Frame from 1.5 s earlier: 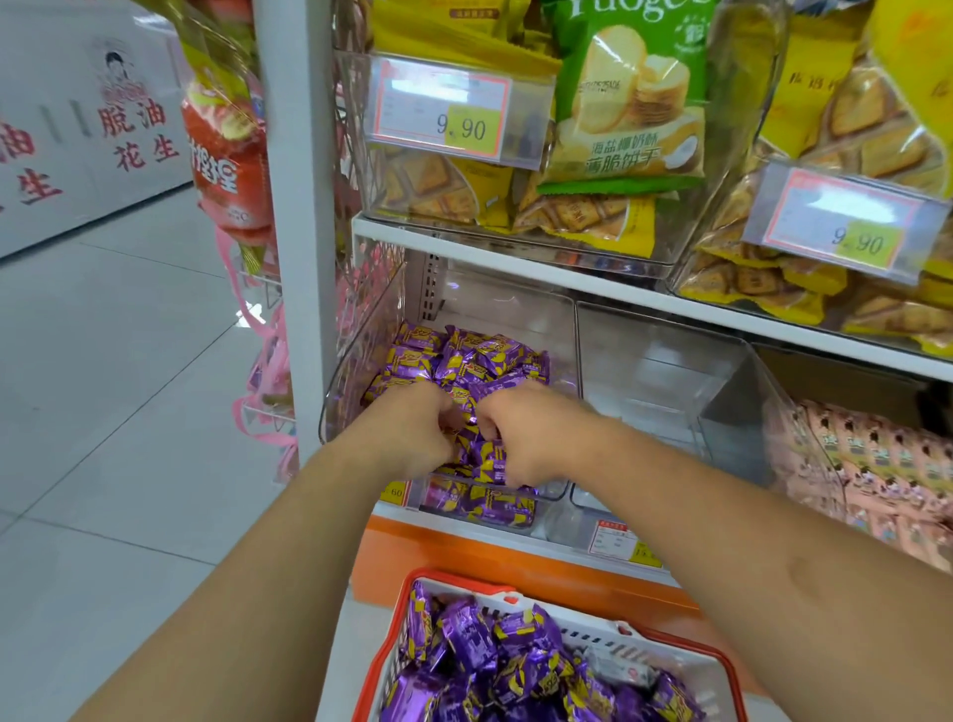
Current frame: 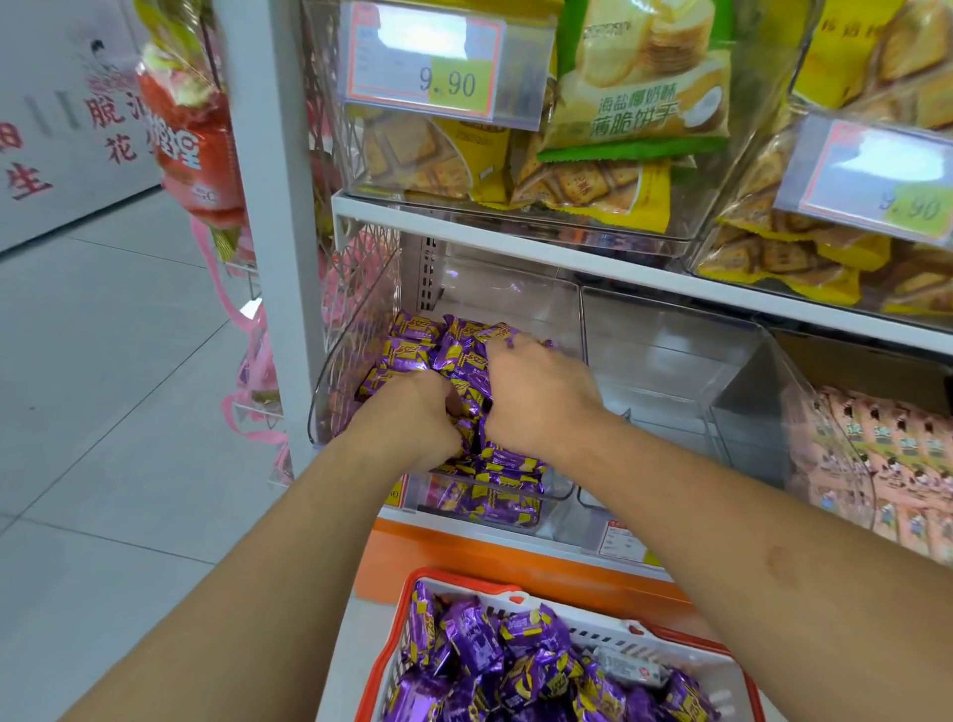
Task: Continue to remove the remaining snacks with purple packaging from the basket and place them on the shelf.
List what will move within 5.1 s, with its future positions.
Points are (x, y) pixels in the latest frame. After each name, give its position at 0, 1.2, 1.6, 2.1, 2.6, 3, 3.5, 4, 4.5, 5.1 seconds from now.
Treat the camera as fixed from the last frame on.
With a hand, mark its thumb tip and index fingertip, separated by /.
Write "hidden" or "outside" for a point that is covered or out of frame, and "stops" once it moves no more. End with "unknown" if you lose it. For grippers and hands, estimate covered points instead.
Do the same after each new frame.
purple and yellow snack packet: (476, 372) (431, 409) (471, 451) (479, 467) (467, 457) (458, 450) (446, 440) (446, 440) hidden hidden
purple and yellow snack packet: hidden hidden hidden hidden hidden hidden (484, 359) (465, 382) (451, 384) (454, 437)
left hand: (443, 437)/(461, 414) (435, 367)/(419, 371) (453, 446)/(450, 432) (451, 452)/(428, 451) (498, 469)/(473, 460) (468, 460)/(479, 472) (394, 435)/(409, 418) (449, 379)/(432, 375) (429, 380)/(435, 353) (438, 449)/(453, 447)
right hand: (498, 414)/(503, 375) (442, 398)/(455, 373) (502, 442)/(497, 440) (505, 437)/(492, 442) (521, 459)/(518, 458) (527, 424)/(526, 423) (513, 377)/(494, 336) (444, 431)/(466, 360) (453, 407)/(475, 405) (458, 444)/(476, 445)

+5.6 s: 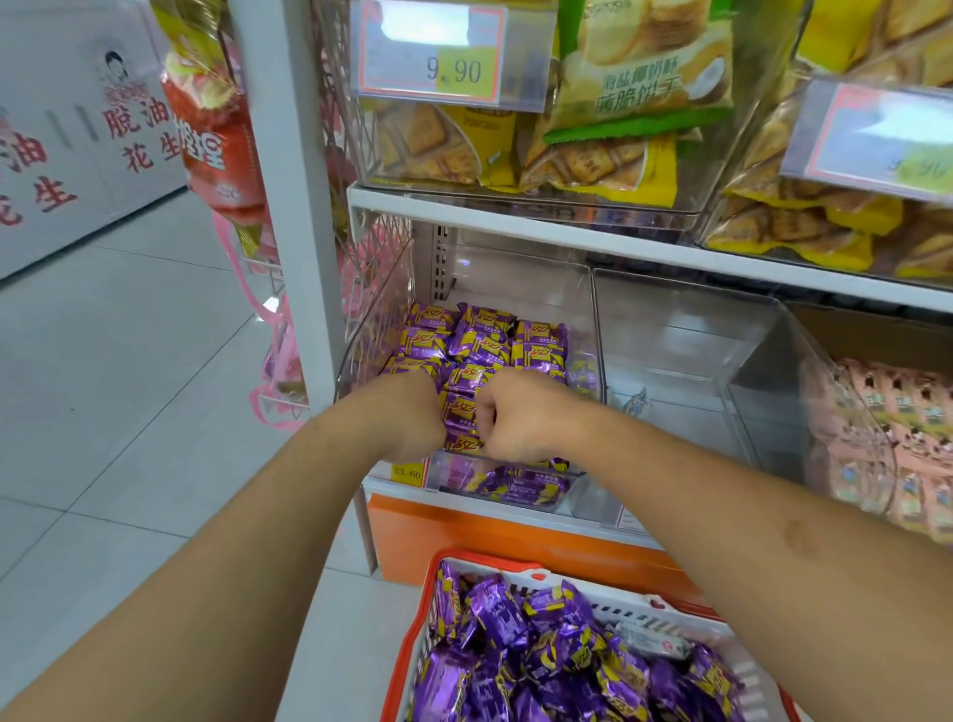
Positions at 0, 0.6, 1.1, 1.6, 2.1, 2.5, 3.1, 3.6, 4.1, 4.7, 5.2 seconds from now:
handful of purple snack packets: hidden hidden (607, 700) (586, 660) (634, 671) (725, 636) (513, 344) (481, 405) (481, 405) hidden hidden
purple and yellow snack packet: hidden hidden hidden hidden outside outside (443, 372) (450, 358) (483, 326) (454, 376) (440, 400)
left hand: (436, 424)/(425, 428) (524, 450)/(513, 462) outside/(580, 671) outside/(566, 700) outside (615, 650)/(607, 665) (433, 377)/(411, 364) (448, 392)/(459, 354) (441, 384)/(432, 327) (430, 358)/(453, 346) (398, 413)/(409, 426)
right hand: (498, 448)/(492, 446) (560, 479)/(551, 481) outside/(634, 642) outside/(590, 668) outside/(622, 631) (704, 654)/(708, 590) (493, 334)/(525, 294) (501, 354)/(511, 299) (496, 372)/(491, 340) (474, 408)/(446, 348) (434, 437)/(443, 431)

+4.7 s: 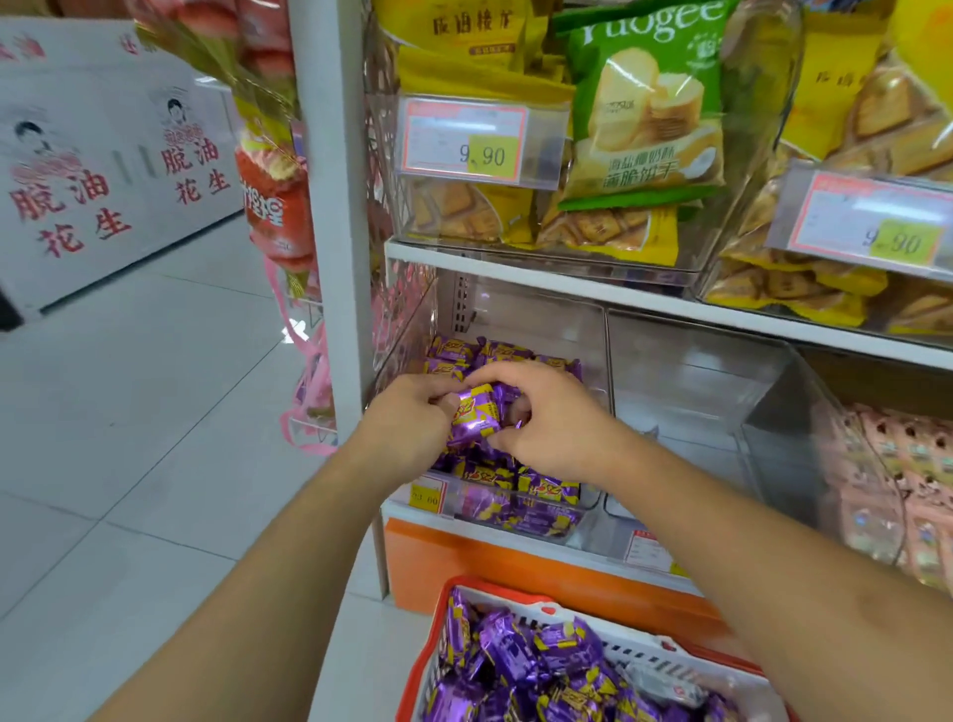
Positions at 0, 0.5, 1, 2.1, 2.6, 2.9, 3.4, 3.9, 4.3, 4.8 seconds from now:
purple and yellow snack packet: (474, 415) (460, 435) (450, 437) (434, 410) (434, 410) hidden hidden hidden hidden hidden
purple and yellow snack packet: hidden hidden hidden (496, 440) (494, 437) (493, 406) (504, 397) (483, 347) (446, 329) (456, 332)
left hand: (450, 391)/(471, 381) (418, 442)/(428, 454) (408, 447)/(430, 450) (435, 491)/(423, 484) (441, 454)/(460, 446) (464, 419)/(485, 404) (476, 377)/(476, 401) (454, 346)/(454, 350) (465, 382)/(456, 336) (462, 377)/(471, 360)
right hand: (489, 440)/(465, 382) (450, 465)/(459, 460) (438, 456)/(476, 465) (524, 431)/(498, 435) (540, 446)/(482, 402) (504, 431)/(497, 396) (514, 373)/(504, 384) (503, 377)/(492, 338) (458, 346)/(461, 326) (519, 368)/(516, 372)

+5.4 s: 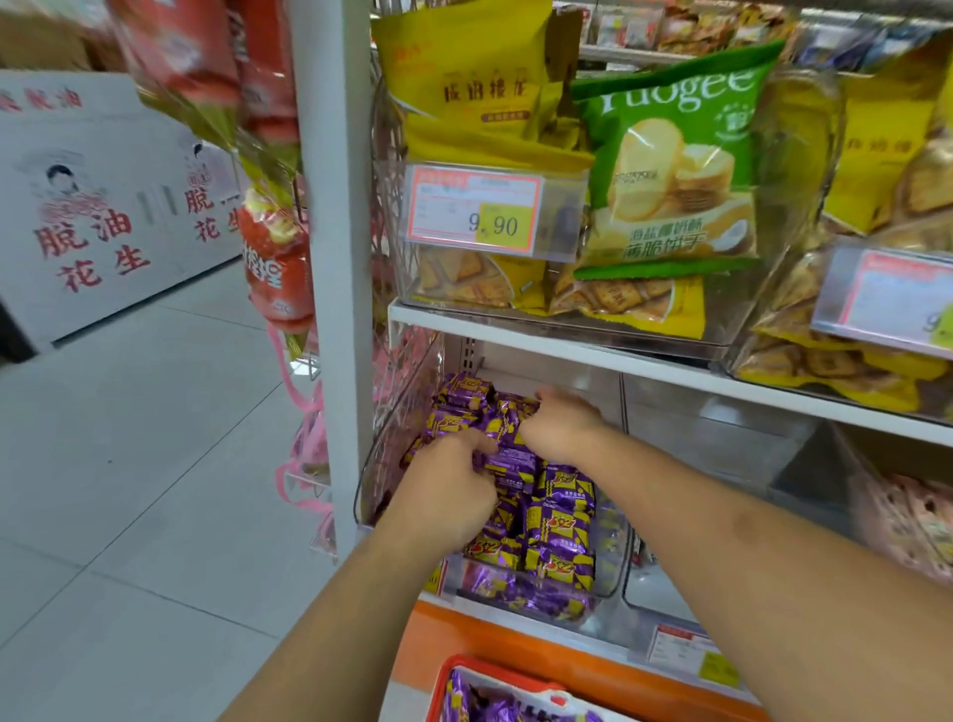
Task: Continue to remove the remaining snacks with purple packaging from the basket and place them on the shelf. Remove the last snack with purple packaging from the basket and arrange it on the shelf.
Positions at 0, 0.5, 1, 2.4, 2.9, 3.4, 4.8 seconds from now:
purple and yellow snack packet: (508, 418) (507, 398) (521, 393) (510, 398) stops
purple and yellow snack packet: hidden hidden hidden (531, 414) (519, 428) hidden (582, 426)
left hand: (473, 469)/(499, 446) (499, 417)/(481, 394) (498, 434)/(491, 403) (482, 411)/(484, 414) (503, 426)/(487, 417) (510, 445)/(517, 387) outside
right hand: (526, 432)/(536, 414) (505, 407)/(521, 406) (549, 388)/(540, 383) (520, 450)/(534, 404) (518, 464)/(501, 394) (573, 417)/(564, 396) outside

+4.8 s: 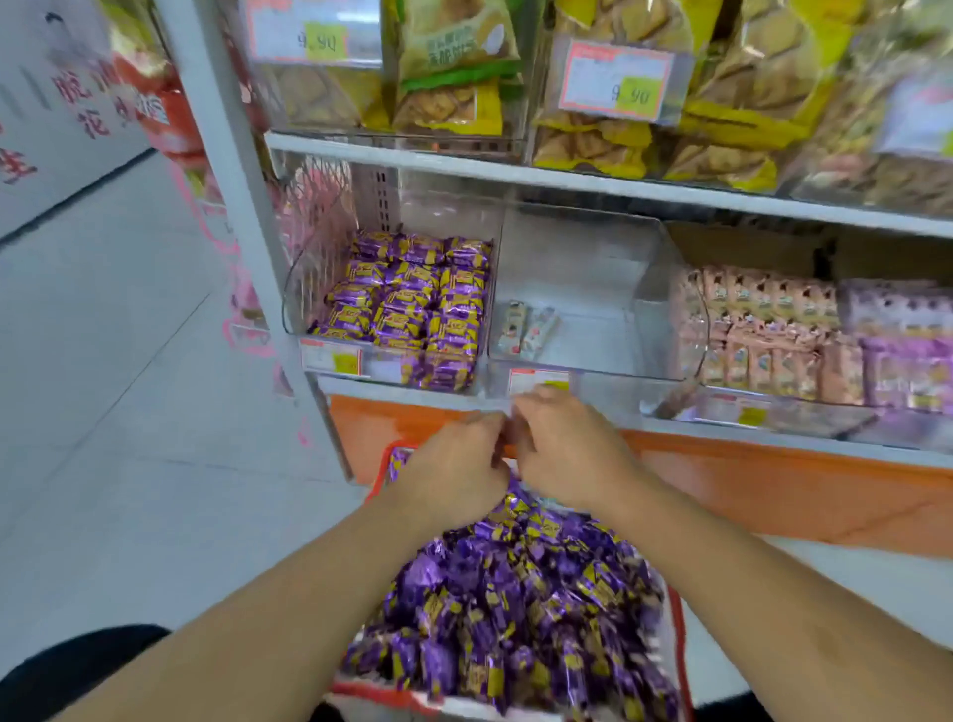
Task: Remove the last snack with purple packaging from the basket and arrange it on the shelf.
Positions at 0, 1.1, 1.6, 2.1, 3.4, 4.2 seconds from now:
handful of purple snack packets: hidden (557, 536) (560, 526) (557, 451) (439, 268) (434, 248)
handful of purple snack packets: hidden hidden (466, 503) (459, 449) (404, 270) hidden
left hand: (489, 464)/(501, 447) (431, 574)/(442, 525) (443, 542)/(472, 512) (461, 475)/(478, 440) (387, 269)/(403, 261) (411, 256)/(411, 270)
right hand: (528, 443)/(521, 434) (605, 595)/(571, 528) (582, 544)/(557, 522) (551, 488)/(550, 455) (422, 294)/(423, 235) (415, 283)/(434, 230)

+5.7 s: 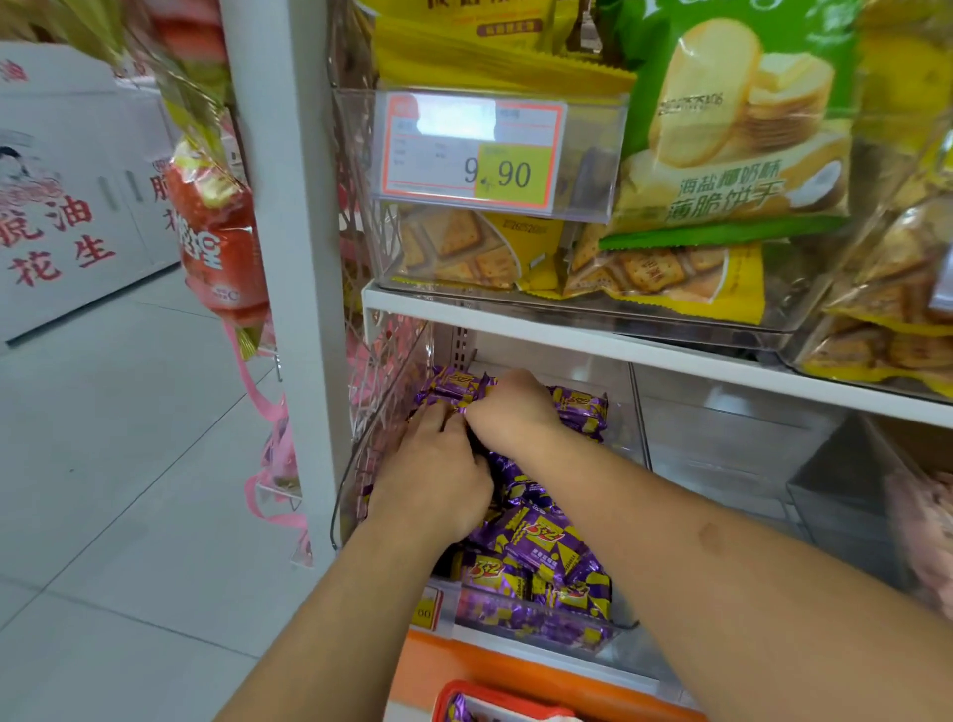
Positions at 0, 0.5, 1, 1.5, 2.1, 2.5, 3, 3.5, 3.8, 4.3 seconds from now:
purple and yellow snack packet: hidden (515, 469) (520, 427) (520, 436) (510, 423) (513, 432) (525, 434) (525, 434) hidden hidden
purple and yellow snack packet: (543, 540) (543, 540) (543, 540) (543, 540) (543, 540) (543, 540) (537, 504) (558, 428) (554, 441) hidden
left hand: (475, 456)/(465, 431) (458, 456)/(463, 427) (483, 409)/(489, 411) (502, 407)/(491, 398) (494, 447)/(496, 441) (475, 432)/(496, 406) (473, 460)/(508, 441) (507, 437)/(515, 408) (532, 469)/(541, 427) (535, 485)/(549, 437)
right hand: (480, 415)/(488, 418) (547, 493)/(514, 442) (524, 471)/(514, 412) (518, 467)/(497, 399) (516, 438)/(512, 412) (538, 446)/(525, 399) (574, 525)/(569, 498) (591, 457)/(581, 402) (588, 441)/(570, 403) (580, 428)/(561, 420)

